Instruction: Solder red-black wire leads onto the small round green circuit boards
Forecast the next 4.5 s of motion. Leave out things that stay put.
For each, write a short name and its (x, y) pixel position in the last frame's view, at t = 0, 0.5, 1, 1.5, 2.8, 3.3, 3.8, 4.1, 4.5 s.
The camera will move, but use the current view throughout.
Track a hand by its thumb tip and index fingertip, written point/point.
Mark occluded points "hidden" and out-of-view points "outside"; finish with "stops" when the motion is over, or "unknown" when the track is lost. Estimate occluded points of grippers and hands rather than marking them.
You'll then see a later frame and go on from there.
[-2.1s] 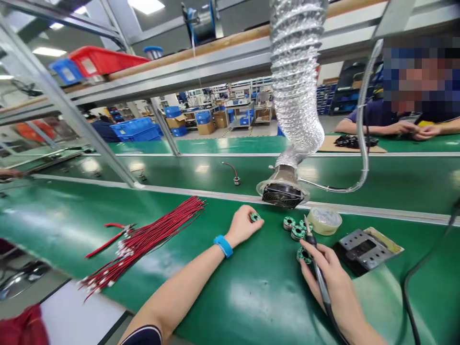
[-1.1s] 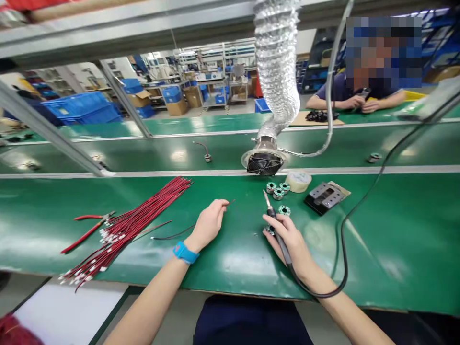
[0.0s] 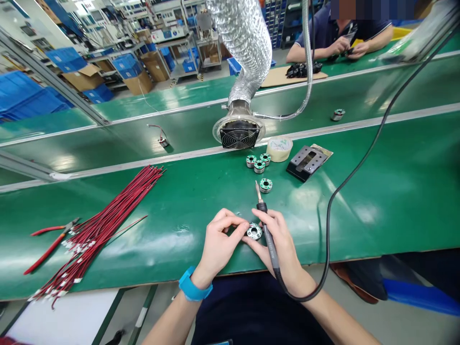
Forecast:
soldering iron: (269, 238) (334, 258) (331, 260) (329, 258) (282, 211) (274, 201) (274, 205) (269, 214) (262, 214)
round green circuit board: (254, 231) (264, 224) (274, 218) (280, 217) (271, 221) (199, 171) (159, 144) stops
round green circuit board: (266, 185) (266, 185) (266, 185) (266, 185) hidden hidden (265, 194) (259, 203) (255, 206)
red-black wire lead: hidden hidden hidden (225, 256) (215, 255) (153, 142) (149, 149) stops
left hand: (247, 223)/(250, 227) (254, 229)/(255, 235) (253, 229)/(255, 234) (253, 229)/(255, 235) (257, 232)/(255, 224) (188, 144)/(192, 149) (194, 183)/(198, 175) (139, 221)/(141, 221) (177, 208)/(182, 209)
right hand: (248, 234)/(252, 210) (314, 240)/(295, 242) (307, 243)/(287, 244) (302, 240)/(284, 240) (271, 198)/(263, 184) (266, 196)/(256, 179) (265, 203)/(258, 184) (258, 213)/(251, 193) (250, 210)/(246, 194)

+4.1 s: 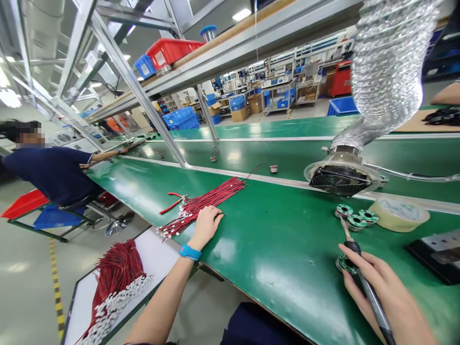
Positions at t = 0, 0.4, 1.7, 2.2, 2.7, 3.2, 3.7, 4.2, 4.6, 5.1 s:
soldering iron: (367, 287) (353, 280) (366, 300) outside outside outside outside outside outside (415, 266)
round green circuit board: (345, 264) (338, 264) (342, 279) (341, 282) (339, 280) (342, 279) (340, 279) (341, 278) (340, 277) (329, 276)
red-black wire lead: hidden (222, 220) (274, 256) (279, 257) (282, 257) (284, 257) (289, 257) (292, 258) (289, 256) (267, 248)
left hand: (223, 214)/(223, 214) (256, 220)/(258, 222) (337, 273)/(338, 280) (339, 274)/(339, 282) (337, 274)/(340, 282) (337, 274)/(339, 282) (338, 273)/(340, 282) (338, 273)/(338, 281) (336, 273)/(337, 280) (336, 286)/(338, 274)
right hand: (347, 275)/(342, 246) (336, 265)/(336, 244) (339, 283)/(340, 254) outside/(404, 330) (419, 344)/(393, 326) outside/(406, 324) (423, 334)/(390, 316) outside/(408, 325) outside/(410, 323) (407, 240)/(393, 221)

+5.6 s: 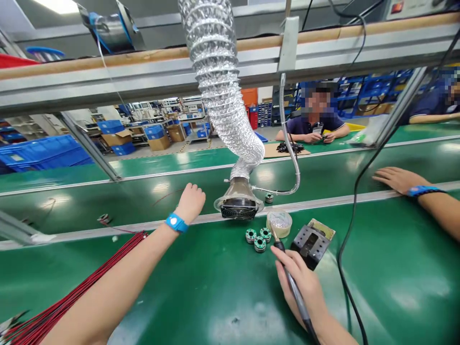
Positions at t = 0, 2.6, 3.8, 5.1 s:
soldering iron: (293, 285) (289, 273) (280, 299) outside
round green circuit board: hidden hidden (253, 305) outside
left hand: (201, 199)/(203, 207) (217, 196)/(218, 191) (110, 286)/(115, 289) (93, 297)/(99, 300)
right hand: (279, 264)/(270, 248) (281, 267)/(272, 248) (258, 296)/(262, 260) outside/(270, 322)

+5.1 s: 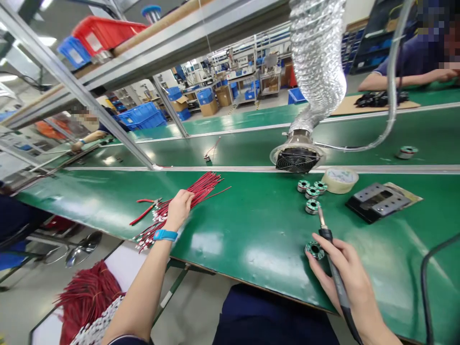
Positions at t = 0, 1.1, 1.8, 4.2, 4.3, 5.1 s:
soldering iron: (336, 276) (341, 281) (335, 281) hidden (403, 322) (327, 223)
round green circuit board: (315, 249) (341, 233) (362, 229) (400, 249) (399, 251) (384, 244)
red-black wire lead: (201, 199) (259, 238) (273, 241) (289, 244) (288, 245) (278, 240)
left hand: (191, 196)/(194, 199) (293, 244)/(292, 251) (306, 249)/(306, 256) (305, 251)/(305, 261) stops
right hand: (312, 252)/(313, 233) (313, 267)/(312, 243) (306, 265)/(316, 239) unknown

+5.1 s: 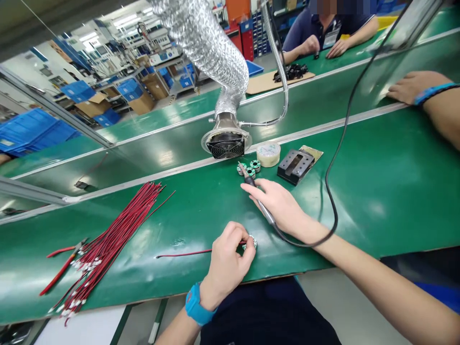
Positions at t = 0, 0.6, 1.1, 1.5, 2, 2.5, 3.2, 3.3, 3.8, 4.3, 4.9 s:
soldering iron: (261, 203) (257, 201) (259, 200) (257, 206) (257, 204) (257, 194) (251, 207) (246, 208) (249, 207) (262, 206) (283, 219)
round green circuit board: (251, 243) (181, 191) (151, 169) (136, 157) stops
round green circuit board: hidden hidden hidden (246, 200) (247, 196) (240, 200) (229, 206) (229, 206) (231, 206) stops
round green circuit board: (265, 137) (265, 137) (265, 137) (265, 137) (265, 137) (179, 152) (255, 184) stops
red-black wire lead: (199, 253) (158, 194) (136, 163) (136, 163) (136, 163) (136, 163) (136, 163) (136, 163) (136, 163) (136, 163) hidden
left hand: (247, 239)/(248, 246) (193, 192)/(197, 185) (203, 151)/(204, 141) (175, 193)/(172, 189) (186, 169)/(187, 169) (195, 152)/(191, 150) (227, 200)/(234, 194) (223, 197)/(231, 194) (225, 197)/(226, 202) (234, 203)/(232, 210) (235, 205)/(233, 210)
right hand: (256, 196)/(243, 187) (254, 195)/(239, 187) (255, 196)/(240, 187) (248, 202)/(237, 193) (249, 198)/(240, 189) (255, 187)/(244, 178) (241, 210)/(230, 193) (237, 211)/(225, 194) (234, 212)/(227, 192) (246, 199)/(240, 189) (261, 208)/(252, 212)

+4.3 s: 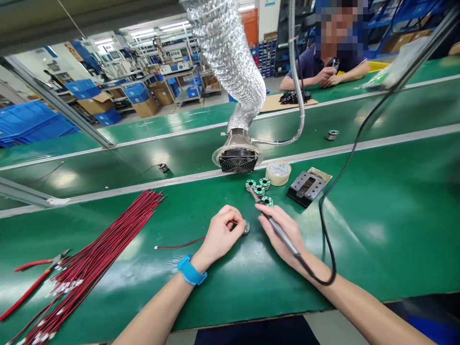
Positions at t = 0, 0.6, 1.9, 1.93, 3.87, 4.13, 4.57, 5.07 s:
soldering iron: (279, 230) (303, 247) (303, 245) (303, 245) (323, 146) (314, 164) (295, 202) (260, 273)
round green circuit board: (244, 227) (247, 224) (254, 222) (254, 221) (222, 210) (187, 156) (175, 169) (175, 169)
round green circuit board: (332, 135) (332, 135) (332, 135) (332, 135) hidden hidden hidden (232, 279)
red-black wire lead: (194, 241) (197, 239) (202, 237) (202, 236) (178, 221) (175, 213) (171, 201) (171, 201)
left hand: (245, 222)/(243, 229) (246, 224)/(244, 230) (243, 224)/(243, 229) (243, 224)/(243, 229) (236, 228)/(231, 220) (205, 165)/(200, 164) (183, 183)/(183, 185) (128, 199)/(135, 201)
right hand: (261, 221)/(255, 209) (278, 233)/(266, 235) (279, 230)/(267, 231) (278, 230)/(267, 231) (296, 148)/(300, 135) unknown

